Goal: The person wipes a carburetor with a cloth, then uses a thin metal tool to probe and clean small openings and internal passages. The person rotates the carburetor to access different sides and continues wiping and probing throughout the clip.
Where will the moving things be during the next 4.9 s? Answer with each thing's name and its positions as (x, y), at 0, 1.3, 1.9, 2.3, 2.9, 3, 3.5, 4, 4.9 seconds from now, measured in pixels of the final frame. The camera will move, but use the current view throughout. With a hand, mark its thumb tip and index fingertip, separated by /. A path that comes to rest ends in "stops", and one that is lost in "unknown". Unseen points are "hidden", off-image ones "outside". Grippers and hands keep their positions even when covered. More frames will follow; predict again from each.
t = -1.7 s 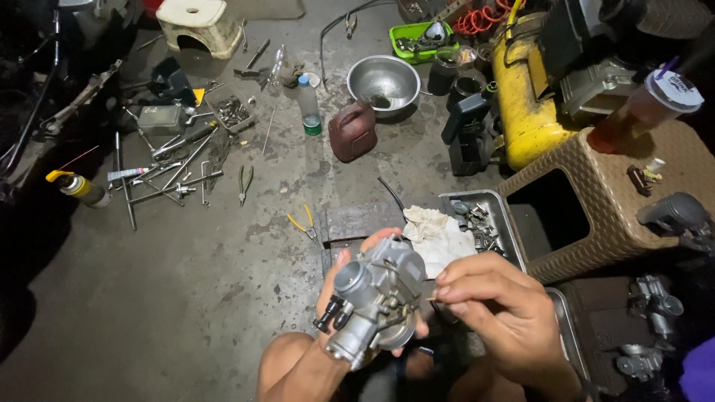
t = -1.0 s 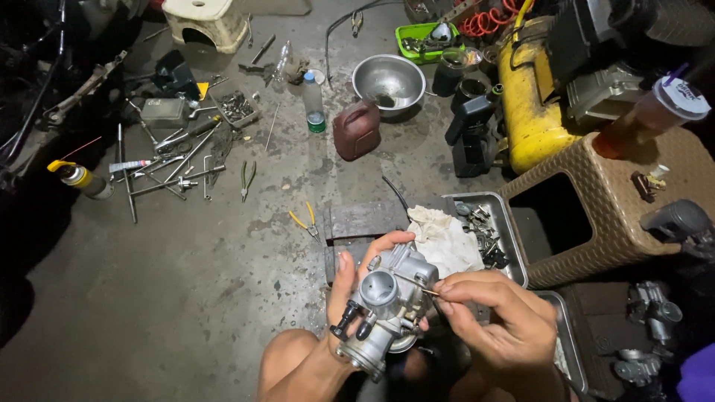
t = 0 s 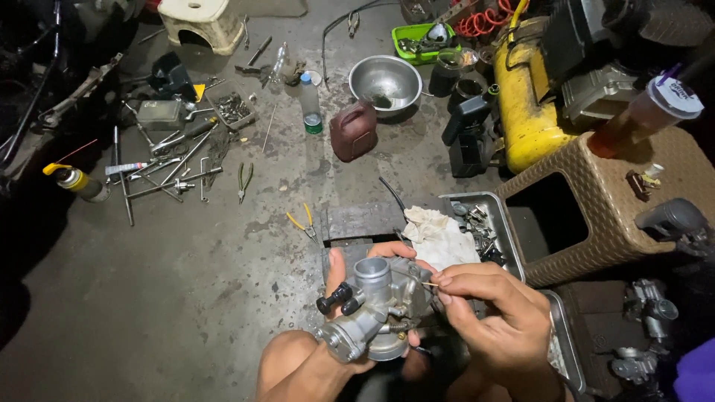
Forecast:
silver carburetor: (374, 308) (379, 316) (376, 315) (376, 308) (375, 314) (373, 317) (371, 326) (382, 324) (383, 312)
thin metal needle tool: (429, 284) (428, 283) (433, 296) (423, 312) (410, 318) (407, 315) (404, 331) (404, 329) hidden
left hand: (336, 250)/(411, 255) (335, 264)/(404, 259) (332, 271)/(404, 259) (339, 246)/(414, 261) (353, 269)/(403, 259) (347, 282)/(396, 256) (348, 299)/(391, 264) (359, 293)/(406, 265) (375, 263)/(412, 263)
right hand: (445, 286)/(444, 287) (443, 292)/(437, 285) (461, 304)/(445, 298) (444, 321)/(435, 314) (412, 334)/(424, 322) (427, 316)/(418, 316) (426, 341)/(413, 338) (427, 344)/(411, 339) (421, 322)/(414, 318)

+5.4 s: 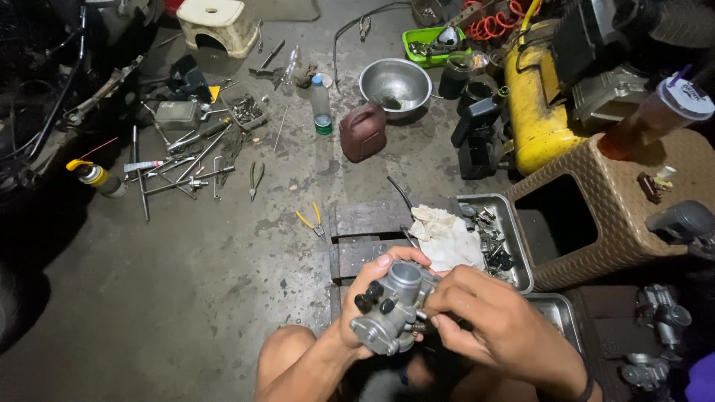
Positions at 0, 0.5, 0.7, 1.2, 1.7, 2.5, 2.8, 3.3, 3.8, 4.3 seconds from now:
silver carburetor: (392, 306) (389, 304) (389, 305) (392, 308) (387, 305) (383, 304) (382, 304) (386, 303) (392, 301) (392, 287)
thin metal needle tool: hidden (418, 303) (416, 304) (417, 305) (419, 306) (415, 306) (415, 301) (414, 302) (420, 301) (429, 287)
left hand: (389, 258)/(425, 263) (384, 254)/(423, 260) (384, 254)/(423, 262) (390, 257)/(427, 266) (384, 252)/(425, 263) (378, 251)/(418, 260) (376, 252)/(416, 258) (380, 252)/(416, 260) (385, 252)/(420, 259) (384, 237)/(426, 249)
right hand: (432, 318)/(431, 314) (428, 307)/(427, 305) (425, 312)/(422, 308) (432, 314)/(430, 314) (430, 312)/(429, 305) (429, 310)/(423, 308) (426, 310)/(423, 302) (424, 311)/(421, 307) (431, 306)/(429, 308) (442, 290)/(440, 289)

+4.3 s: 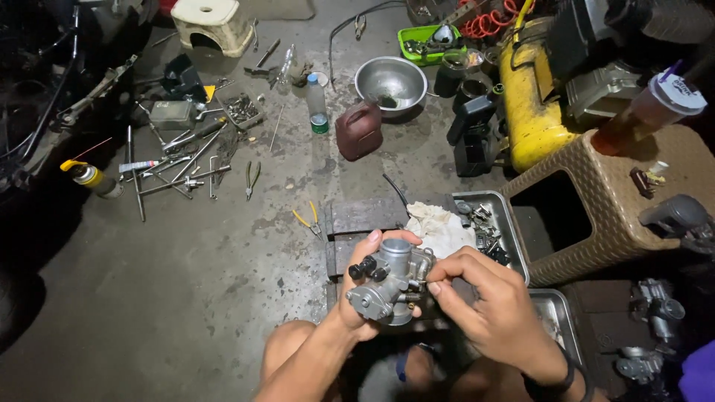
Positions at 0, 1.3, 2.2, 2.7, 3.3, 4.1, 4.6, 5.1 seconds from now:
thin metal needle tool: (423, 280) (421, 289) (420, 290) stops
right hand: (437, 283)/(434, 282) (432, 296)/(428, 289) (429, 297)/(426, 295) stops

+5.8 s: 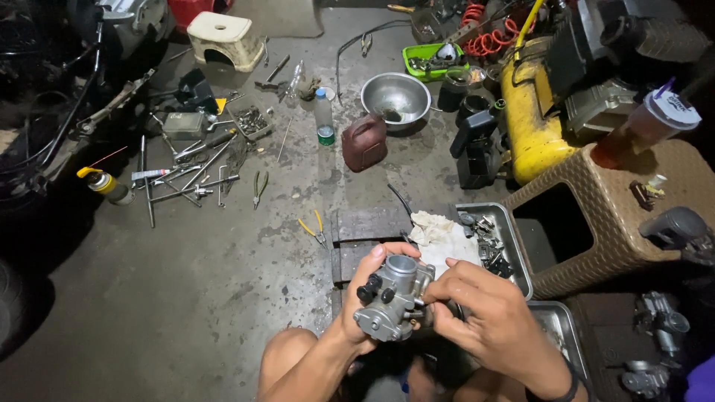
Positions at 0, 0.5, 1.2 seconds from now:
thin metal needle tool: (421, 298) (421, 297) (437, 293)
right hand: (429, 307)/(425, 301) (433, 303)/(428, 304) (450, 292)/(447, 292)

